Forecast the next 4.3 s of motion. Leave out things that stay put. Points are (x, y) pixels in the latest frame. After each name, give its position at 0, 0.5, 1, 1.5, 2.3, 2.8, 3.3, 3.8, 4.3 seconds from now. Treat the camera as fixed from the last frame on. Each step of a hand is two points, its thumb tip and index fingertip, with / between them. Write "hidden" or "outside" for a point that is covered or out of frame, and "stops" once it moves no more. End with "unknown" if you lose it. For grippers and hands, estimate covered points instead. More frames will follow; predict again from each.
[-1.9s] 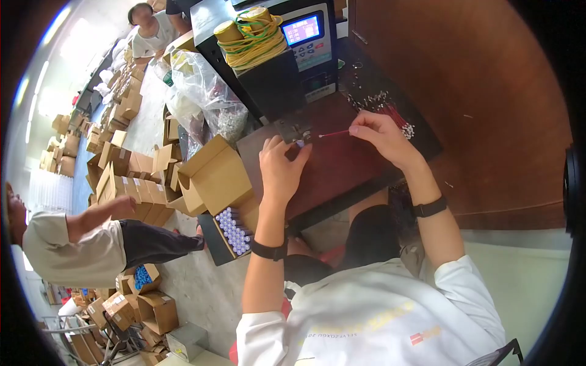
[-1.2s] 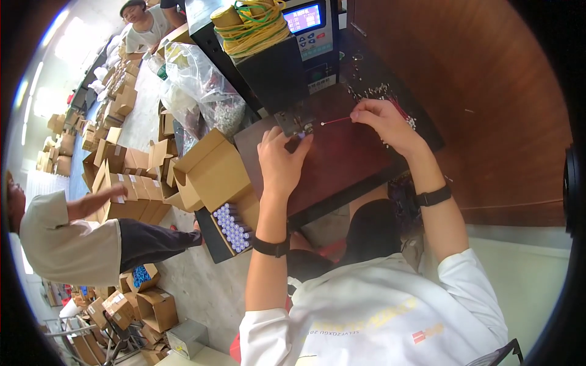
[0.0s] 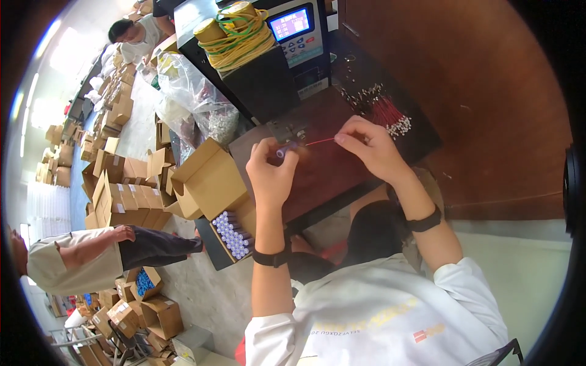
purple cylindrical battery: (285, 151) (295, 144) (297, 144) (418, 173) hidden hidden hidden hidden hidden
red wire with white connector: (320, 141) (316, 135) (316, 138) (432, 170) hidden hidden hidden hidden hidden
purple cylindrical battery: hidden hidden hidden hidden hidden hidden (274, 180) (292, 147) (297, 141)
red wire with white connector: hidden hidden hidden hidden hidden hidden hidden (357, 133) (334, 130)
left hand: (293, 150)/(282, 150) (304, 149)/(296, 147) (303, 149)/(297, 146) (311, 156)/(305, 154) (231, 217)/(230, 215) (249, 239)/(247, 234) (282, 180)/(276, 174) (298, 153)/(289, 145) (305, 145)/(295, 140)
right hand: (340, 139)/(340, 141) (329, 136)/(331, 137) (331, 139)/(333, 139) (441, 172)/(443, 175) (403, 148)/(406, 145) (408, 155)/(408, 151) (427, 148)/(428, 148) (373, 133)/(372, 135) (352, 129)/(352, 133)

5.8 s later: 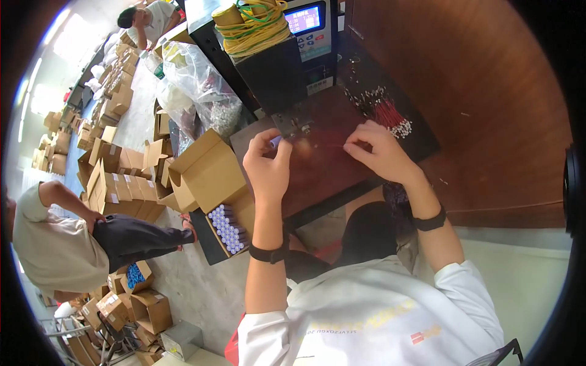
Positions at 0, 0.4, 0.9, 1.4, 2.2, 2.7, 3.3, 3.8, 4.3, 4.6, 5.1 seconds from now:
purple cylindrical battery: (276, 141) (281, 142) (270, 139) (295, 139) (298, 137) (299, 138) (299, 138) (346, 159) hidden hidden hidden
red wire with white connector: (333, 146) (329, 132) (343, 146) (317, 135) (317, 125) (318, 126) (318, 127) (362, 152) hidden hidden hidden
left hand: (282, 141)/(279, 135) (287, 144)/(283, 137) (277, 139)/(274, 134) (303, 144)/(295, 146) (305, 143)/(299, 142) (306, 144)/(299, 141) (303, 143)/(296, 143) (319, 172)/(312, 158) (250, 242)/(244, 236) (247, 251)/(242, 242) (241, 254)/(240, 244)
right hand: (350, 143)/(352, 141) (347, 129)/(345, 131) (333, 149)/(336, 145) (331, 132)/(333, 131) (326, 116)/(327, 125) (326, 117)/(326, 126) (325, 118)/(327, 128) (374, 145)/(373, 146) (432, 183)/(433, 183) (382, 153)/(390, 155) (410, 165)/(408, 162)

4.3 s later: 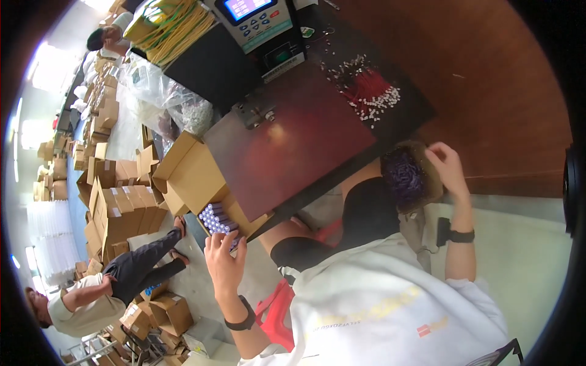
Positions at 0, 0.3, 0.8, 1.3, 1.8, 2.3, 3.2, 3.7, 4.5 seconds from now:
purple cylindrical battery: hidden hidden hidden (222, 247) (262, 160) (265, 147) (274, 124) stops
red wire with white connector: hidden hidden (387, 126) (400, 133) (395, 103) (311, 112) (302, 99) (304, 102) (287, 112)
left hand: (242, 240)/(235, 235) (241, 248)/(235, 240) (236, 252)/(234, 242) (228, 251)/(224, 245) (267, 162)/(253, 145) (271, 150)/(252, 136) (280, 128)/(270, 125) (280, 131)/(263, 130) (279, 129)/(270, 130)
right hand: (427, 153)/(429, 152) (369, 126)/(378, 127) (401, 136)/(399, 132) (414, 134)/(412, 133) (406, 102)/(404, 108) (317, 103)/(320, 111) (308, 89)/(313, 98) (313, 95)/(316, 101) (289, 106)/(293, 112)

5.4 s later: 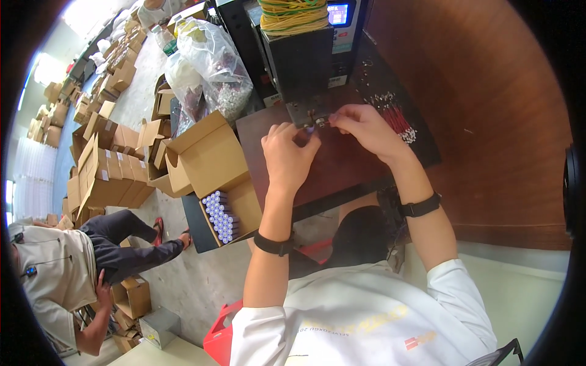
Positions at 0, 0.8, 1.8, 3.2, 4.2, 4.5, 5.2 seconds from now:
purple cylindrical battery: hidden hidden hidden hidden hidden (239, 207) (293, 152)
red wire with white connector: hidden hidden hidden hidden (402, 152) (416, 147) (353, 124)
left hand: (316, 136)/(304, 134) (315, 137)/(304, 137) (314, 138)/(305, 139) (292, 167)/(289, 163) (247, 214)/(246, 203) (243, 208)/(241, 199) (295, 159)/(284, 150)
right hand: (332, 119)/(331, 127) (334, 117)/(336, 127) (332, 117)/(332, 126) (394, 163)/(402, 166) (413, 153)/(414, 153) (425, 151)/(424, 152) (363, 123)/(361, 123)

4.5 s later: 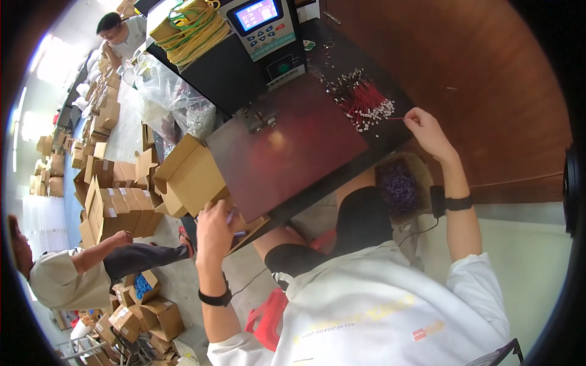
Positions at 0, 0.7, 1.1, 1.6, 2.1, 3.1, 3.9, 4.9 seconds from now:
purple cylindrical battery: (231, 217) (262, 155) (274, 132) (275, 129) (262, 137) (276, 128) (417, 165) hidden
red wire with white connector: (396, 118) (315, 112) (301, 110) (301, 108) (299, 124) (288, 117) (428, 155) hidden
purple cylindrical battery: (239, 234) (239, 234) (239, 234) (239, 234) (239, 234) (239, 234) (239, 234) (264, 149)
left hand: (235, 217)/(231, 209) (266, 162)/(253, 155) (277, 139)/(265, 136) (279, 137)/(267, 133) (270, 136)/(260, 136) (282, 135)/(274, 134) (221, 222)/(223, 211) (269, 156)/(259, 148)
right hand: (406, 120)/(405, 121) (324, 109)/(324, 109) (311, 102)/(312, 105) (311, 101)/(312, 103) (308, 120)/(307, 121) (292, 118)/(295, 115) (428, 156)/(430, 157) (409, 145)/(408, 144)

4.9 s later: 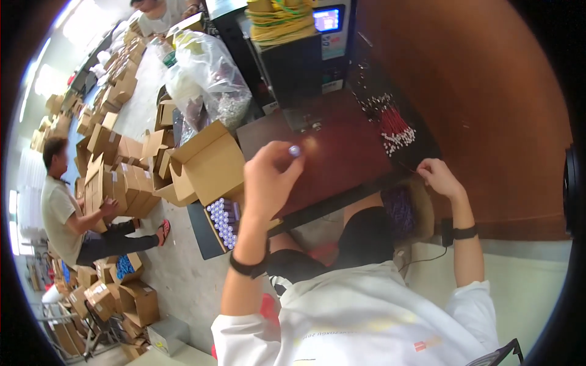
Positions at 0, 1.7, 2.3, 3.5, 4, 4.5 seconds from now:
purple cylindrical battery: (295, 151) (308, 136) (307, 136) (306, 137) (307, 136) (312, 136)
red wire with white connector: (409, 168) (347, 131) (343, 128) (323, 132) (324, 130) (327, 135)
left hand: (300, 158)/(289, 149) (309, 143)/(296, 139) (311, 142)/(296, 139) (313, 143)/(300, 141) (314, 141)/(303, 141) (314, 144)/(308, 139)
right hand: (421, 172)/(420, 171) (358, 127)/(358, 129) (356, 126)/(356, 124) (334, 129)/(334, 134) (333, 126)/(334, 138) (338, 130)/(339, 142)

